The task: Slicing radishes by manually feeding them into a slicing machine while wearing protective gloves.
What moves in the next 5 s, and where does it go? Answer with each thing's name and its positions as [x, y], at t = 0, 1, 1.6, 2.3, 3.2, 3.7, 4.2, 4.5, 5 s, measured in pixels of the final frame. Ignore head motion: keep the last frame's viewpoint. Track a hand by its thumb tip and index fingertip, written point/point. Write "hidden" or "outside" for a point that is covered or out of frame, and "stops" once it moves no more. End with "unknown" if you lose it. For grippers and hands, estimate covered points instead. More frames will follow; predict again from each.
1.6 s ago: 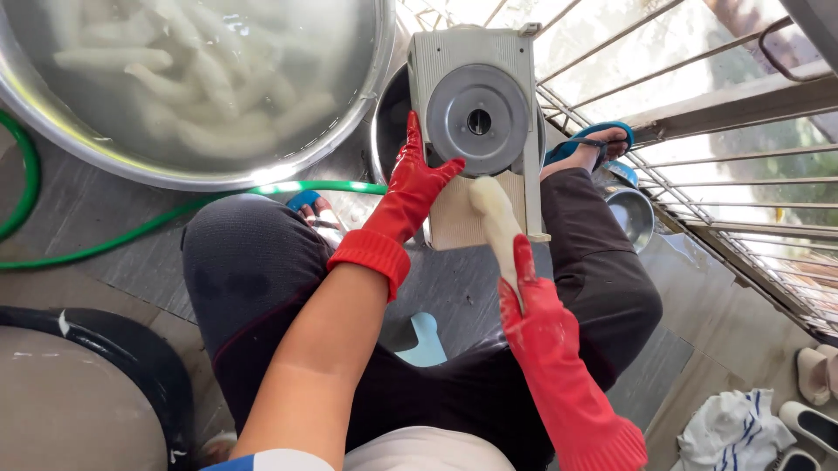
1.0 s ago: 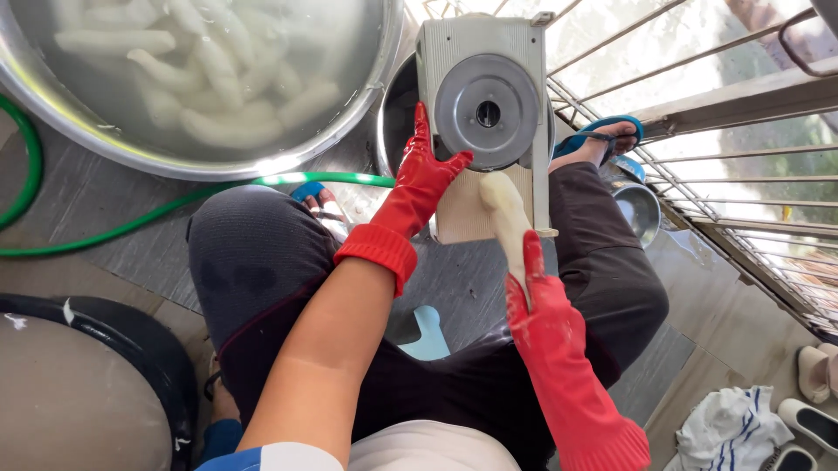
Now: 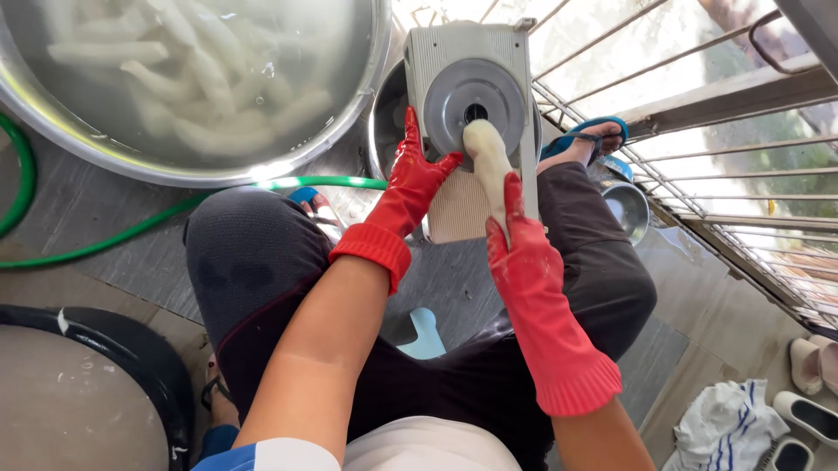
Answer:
peeled white radish: [491, 165] [496, 179] [497, 171] [491, 159] [496, 151] [493, 227] [500, 207] [490, 185] [494, 227]
right hand: [492, 235]/[511, 192] [494, 234]/[514, 192] [495, 230]/[516, 187] [489, 213]/[508, 175] [488, 204]/[510, 161] [493, 282]/[514, 239] [500, 262]/[519, 217] [490, 238]/[511, 195] [497, 281]/[517, 236]

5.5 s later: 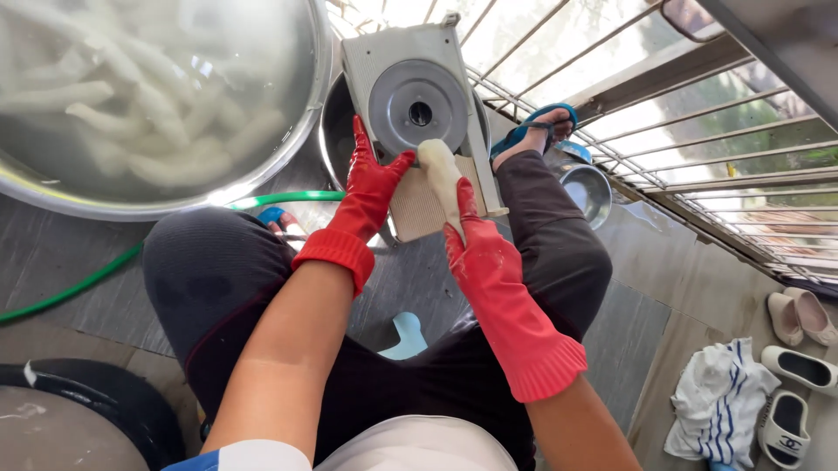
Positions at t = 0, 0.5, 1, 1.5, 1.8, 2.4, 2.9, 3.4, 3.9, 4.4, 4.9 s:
peeled white radish: [444, 182] [438, 137] [462, 213] [457, 188] [446, 155] [445, 163] [452, 210] [455, 200] [449, 181] [441, 156] [442, 150]
right hand: [450, 232]/[463, 184] [445, 188]/[460, 143] [467, 256]/[486, 230] [461, 241]/[471, 198] [454, 211]/[465, 166] [448, 214]/[459, 170] [466, 256]/[478, 212] [463, 251]/[473, 209] [454, 233]/[466, 189] [451, 210]/[462, 169] [448, 202]/[459, 159]

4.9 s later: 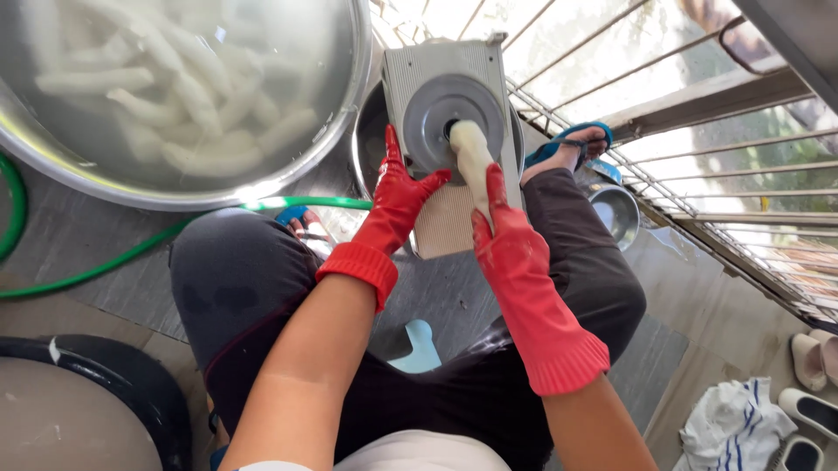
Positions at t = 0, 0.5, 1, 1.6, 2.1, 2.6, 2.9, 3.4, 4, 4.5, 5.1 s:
peeled white radish: [474, 162] [478, 161] [473, 193] [479, 205] [480, 222] [477, 211] [475, 154] [478, 177] [477, 159] stops
right hand: [474, 216]/[490, 173] [476, 219]/[492, 176] [475, 243]/[489, 197] [480, 259]/[495, 216] [482, 275]/[498, 231] [479, 259]/[497, 214] [474, 209]/[491, 167] [478, 226]/[494, 185] [478, 214]/[494, 173] stops

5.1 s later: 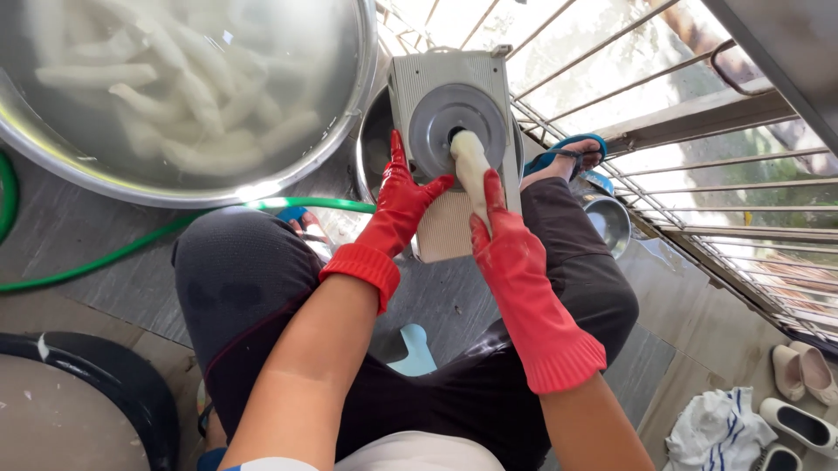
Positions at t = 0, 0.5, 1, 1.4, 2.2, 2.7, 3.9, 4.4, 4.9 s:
peeled white radish: [473, 171] [475, 174] [475, 199] [477, 211] [479, 241] [478, 233] [474, 237] [462, 232] [444, 251]
beige slicer with round metal blade: [456, 152] [453, 150] [456, 149] [456, 152] [455, 153] [453, 154] [461, 152] [461, 152] [443, 176]
steel pot for radish slices: [439, 158] [439, 158] [439, 158] [439, 158] [439, 158] [439, 158] [439, 158] [432, 155] [419, 177]
left hand: [453, 172]/[393, 128] [452, 171]/[393, 128] [454, 169]/[393, 126] [450, 173]/[391, 129] [447, 172]/[397, 146] [452, 179]/[392, 143] [370, 167]/[332, 137] [372, 200]/[355, 182] [362, 216]/[334, 207]
right hand: [473, 220]/[489, 183] [474, 224]/[489, 182] [474, 244]/[491, 201] [476, 253]/[495, 209] [476, 272]/[497, 275] [479, 284]/[497, 240] [476, 296]/[499, 248] [469, 292]/[491, 241] [451, 309]/[469, 265]

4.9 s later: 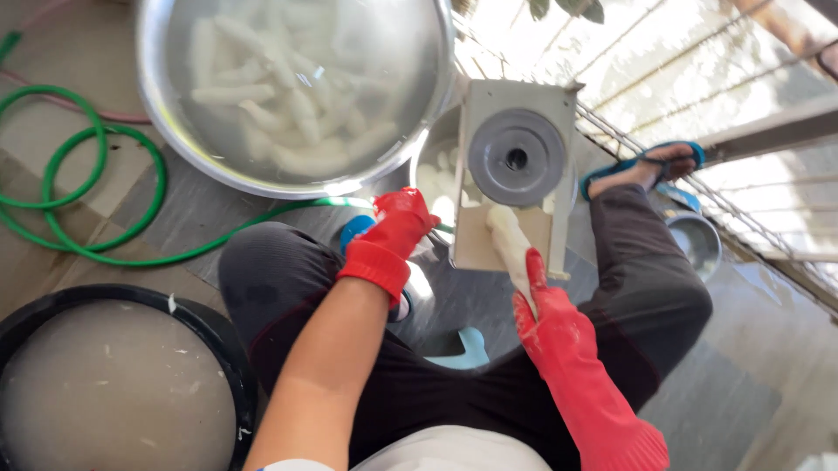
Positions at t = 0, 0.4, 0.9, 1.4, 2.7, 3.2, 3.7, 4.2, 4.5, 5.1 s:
peeled white radish: [512, 246] [535, 254] [536, 251] [534, 251] [525, 204] [529, 194] [526, 197] [529, 201] [531, 209] [534, 234]
left hand: [435, 214]/[410, 206] [407, 185]/[397, 167] [490, 180]/[448, 166] [502, 185]/[451, 162] [499, 193]/[456, 170] [498, 195]/[455, 169] [500, 192]/[460, 171] [500, 195]/[455, 169] [502, 193]/[460, 172] [506, 193]/[464, 173]
right hand: [516, 302]/[536, 260] [533, 304]/[557, 280] [542, 293]/[562, 264] [530, 294]/[555, 269] [519, 254]/[541, 222] [525, 245]/[547, 204] [525, 248]/[546, 206] [531, 252]/[550, 210] [534, 257]/[554, 219] [541, 287]/[551, 246]

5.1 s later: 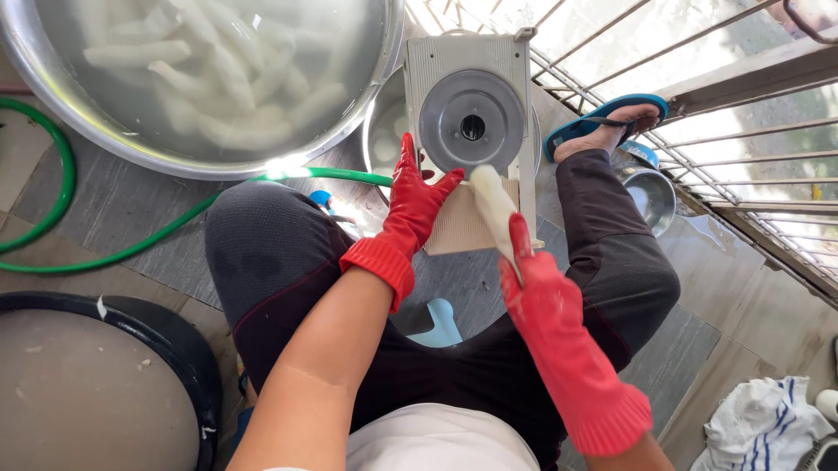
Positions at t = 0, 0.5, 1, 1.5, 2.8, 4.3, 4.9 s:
peeled white radish: [495, 208] [493, 173] [491, 154] [490, 157] [501, 214] [484, 158] [496, 164]
right hand: [503, 264]/[513, 221] [497, 228]/[511, 186] [497, 212]/[510, 169] [490, 216]/[506, 171] [505, 260]/[518, 221] [486, 211]/[504, 173] [495, 219]/[512, 176]

